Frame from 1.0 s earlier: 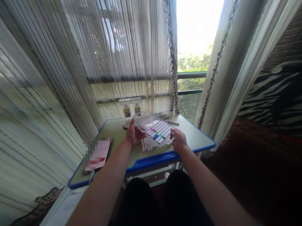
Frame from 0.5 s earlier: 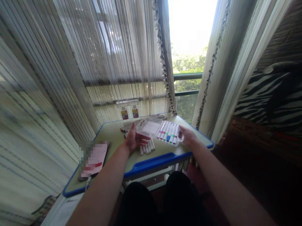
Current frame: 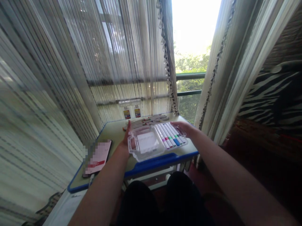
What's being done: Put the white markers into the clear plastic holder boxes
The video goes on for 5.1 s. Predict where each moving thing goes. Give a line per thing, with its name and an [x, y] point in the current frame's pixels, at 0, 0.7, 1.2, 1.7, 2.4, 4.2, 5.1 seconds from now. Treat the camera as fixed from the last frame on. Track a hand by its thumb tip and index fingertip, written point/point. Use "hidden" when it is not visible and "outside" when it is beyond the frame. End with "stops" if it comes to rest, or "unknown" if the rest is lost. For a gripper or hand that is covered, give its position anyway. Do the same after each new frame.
clear plastic marker case: [157, 139] [146, 137] [146, 138] [145, 134] [144, 133] [147, 135] [149, 137]
white marker: hidden hidden hidden hidden [162, 125] [153, 129] [152, 131]
left hand: [133, 121]/[149, 127] [137, 123]/[145, 123] [134, 121]/[145, 123] [132, 121]/[141, 120] [133, 121]/[140, 120] [137, 123]/[143, 122] [138, 123]/[144, 121]
right hand: [170, 124]/[172, 126] [165, 119]/[164, 119] [156, 141]/[154, 141] [159, 139]/[157, 138] [164, 128]/[163, 125] [161, 131]/[166, 128] [160, 133]/[160, 131]

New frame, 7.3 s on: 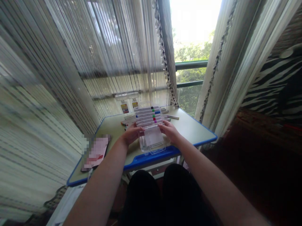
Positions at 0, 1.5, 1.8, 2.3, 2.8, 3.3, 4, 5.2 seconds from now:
clear plastic marker case: [150, 129] [152, 127] [152, 127] [143, 120] [143, 120] [143, 116] [147, 123] [145, 124]
white marker: [150, 126] [151, 122] [151, 122] [141, 116] [141, 116] [141, 113] [146, 119] hidden
white marker: hidden hidden hidden [153, 137] [156, 133] [163, 116] [151, 123] [160, 118]
left hand: [146, 131]/[148, 121] [147, 127]/[147, 122] [146, 127]/[146, 123] [136, 121]/[136, 120] [136, 121]/[138, 119] [138, 120]/[138, 116] [140, 121]/[142, 119] [140, 121]/[140, 120]
right hand: [157, 125]/[157, 122] [159, 123]/[159, 119] [161, 123]/[159, 119] [152, 137]/[152, 137] [158, 134]/[158, 135] [166, 122]/[163, 119] [159, 125]/[157, 124] [156, 115]/[154, 109]

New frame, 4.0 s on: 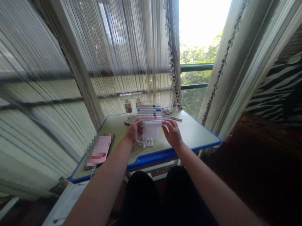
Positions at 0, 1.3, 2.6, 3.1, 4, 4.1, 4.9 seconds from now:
clear plastic marker case: [151, 123] [149, 124] [147, 124] [147, 123] [145, 119] [144, 118] [142, 118]
white marker: [155, 124] [164, 119] [148, 123] [147, 122] [145, 118] [144, 117] [142, 118]
white marker: [150, 141] [150, 141] [150, 141] [150, 141] [150, 141] [150, 141] [157, 130]
left hand: [144, 121]/[146, 119] [143, 121]/[144, 120] [147, 122]/[146, 118] [144, 123]/[143, 118] [139, 122]/[140, 117] [138, 122]/[139, 117] [137, 122]/[138, 118]
right hand: [163, 126]/[160, 125] [159, 115]/[158, 109] [149, 126]/[147, 127] [155, 120]/[156, 114] [160, 125]/[157, 123] [156, 130]/[154, 129] [158, 133]/[157, 131]

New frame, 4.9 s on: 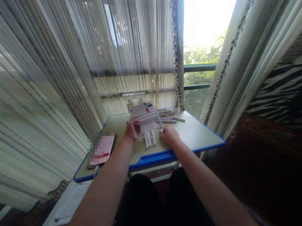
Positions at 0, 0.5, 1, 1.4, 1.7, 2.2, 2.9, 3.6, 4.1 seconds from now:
clear plastic marker case: [145, 118] [145, 118] [145, 119] [145, 120] [146, 120] [146, 120] [148, 123] [152, 122] [152, 122]
white marker: [160, 130] [170, 113] [165, 115] [172, 114] [171, 115] [159, 120] [153, 126] [155, 123] [155, 122]
left hand: [140, 121]/[141, 118] [140, 122]/[140, 119] [142, 122]/[142, 118] [142, 122]/[142, 118] [143, 123]/[142, 118] [143, 123]/[143, 118] [145, 123]/[147, 117] [149, 126]/[150, 117] [148, 126]/[149, 118]
right hand: [161, 133]/[160, 131] [171, 120]/[168, 116] [168, 121]/[166, 119] [166, 121]/[167, 116] [165, 122]/[173, 110] [166, 121]/[165, 116] [156, 128]/[154, 125] [161, 124]/[157, 122] [164, 120]/[165, 119]

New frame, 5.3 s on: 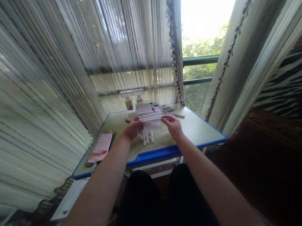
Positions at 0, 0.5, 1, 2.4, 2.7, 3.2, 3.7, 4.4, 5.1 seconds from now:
clear plastic marker case: [150, 119] [151, 117] [152, 116] [142, 116] [144, 118] [143, 119] [145, 119] stops
white marker: [151, 119] [152, 119] [152, 119] [143, 116] [145, 118] [143, 119] [145, 119] [145, 120] hidden
white marker: [152, 136] [152, 136] [152, 136] [166, 109] [171, 115] [174, 114] [175, 114] [171, 116] [154, 124]
left hand: [147, 122]/[148, 114] [148, 123]/[148, 114] [148, 124]/[147, 114] [137, 118]/[138, 114] [140, 119]/[141, 116] [137, 117]/[139, 114] [138, 117]/[141, 113] [138, 118]/[141, 113] [142, 118]/[141, 115]
right hand: [161, 118]/[162, 117] [160, 119]/[164, 117] [160, 119]/[165, 115] [166, 118]/[168, 110] [164, 119]/[167, 116] [167, 119]/[184, 107] [169, 117]/[184, 107] [168, 117]/[176, 106] [156, 125]/[154, 121]

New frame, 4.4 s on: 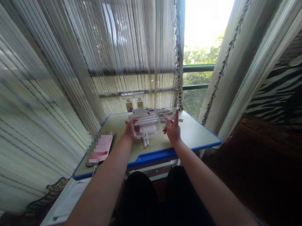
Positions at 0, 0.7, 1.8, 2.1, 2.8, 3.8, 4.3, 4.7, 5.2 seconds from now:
clear plastic marker case: [145, 122] [146, 123] hidden hidden [151, 120] [149, 118] [142, 115] [145, 119] [144, 118]
white marker: [171, 119] [155, 127] [150, 128] [149, 126] [152, 127] [151, 124] [144, 121] [146, 124] [146, 123]
white marker: [147, 140] [147, 140] [147, 140] [147, 140] [147, 140] [147, 140] [147, 140] [154, 135] [161, 132]
right hand: [168, 120]/[175, 110] [157, 128]/[154, 123] [156, 129]/[150, 130] [159, 127]/[155, 124] [161, 123]/[162, 121] [166, 120]/[165, 118] [150, 138]/[147, 134] [156, 135]/[151, 132] [165, 129]/[161, 129]

